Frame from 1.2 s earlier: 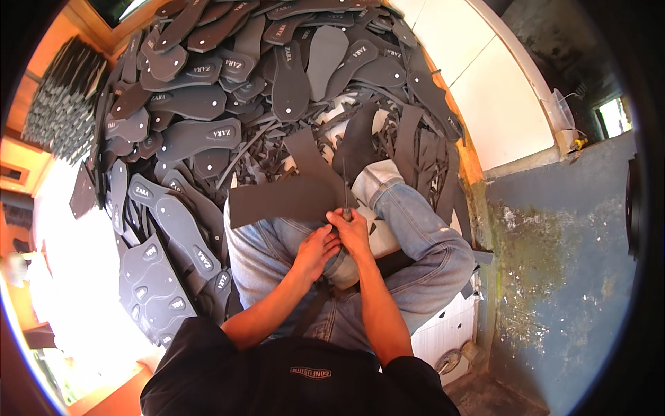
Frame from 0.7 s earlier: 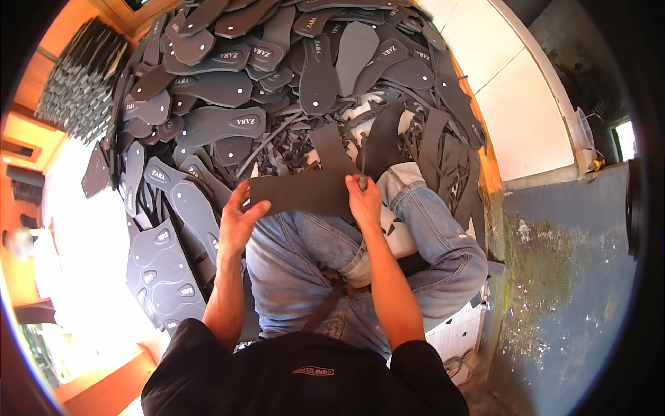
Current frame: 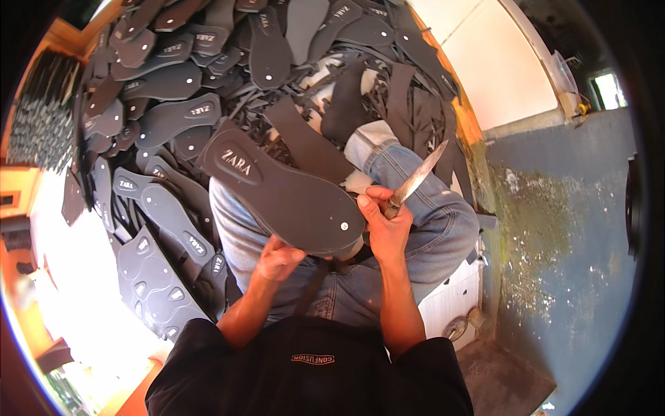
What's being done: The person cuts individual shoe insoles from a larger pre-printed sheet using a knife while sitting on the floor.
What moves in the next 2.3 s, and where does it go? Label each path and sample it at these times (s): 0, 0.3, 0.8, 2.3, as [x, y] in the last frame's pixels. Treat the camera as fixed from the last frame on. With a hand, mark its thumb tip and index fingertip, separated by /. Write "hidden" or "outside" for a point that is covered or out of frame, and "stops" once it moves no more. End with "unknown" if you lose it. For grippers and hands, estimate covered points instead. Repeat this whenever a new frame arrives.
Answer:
dark gray ZARA insole piece: [283, 194] [321, 198] [320, 214] [304, 283]
cutting knife: [414, 182] [412, 233] [384, 273] [354, 252]
left hand: [298, 249]/[308, 213] [334, 232]/[341, 226] [334, 246]/[342, 238] [321, 234]/[324, 234]
right hand: [367, 196]/[371, 190] [388, 242]/[392, 251] [376, 278]/[383, 290] [344, 253]/[353, 257]

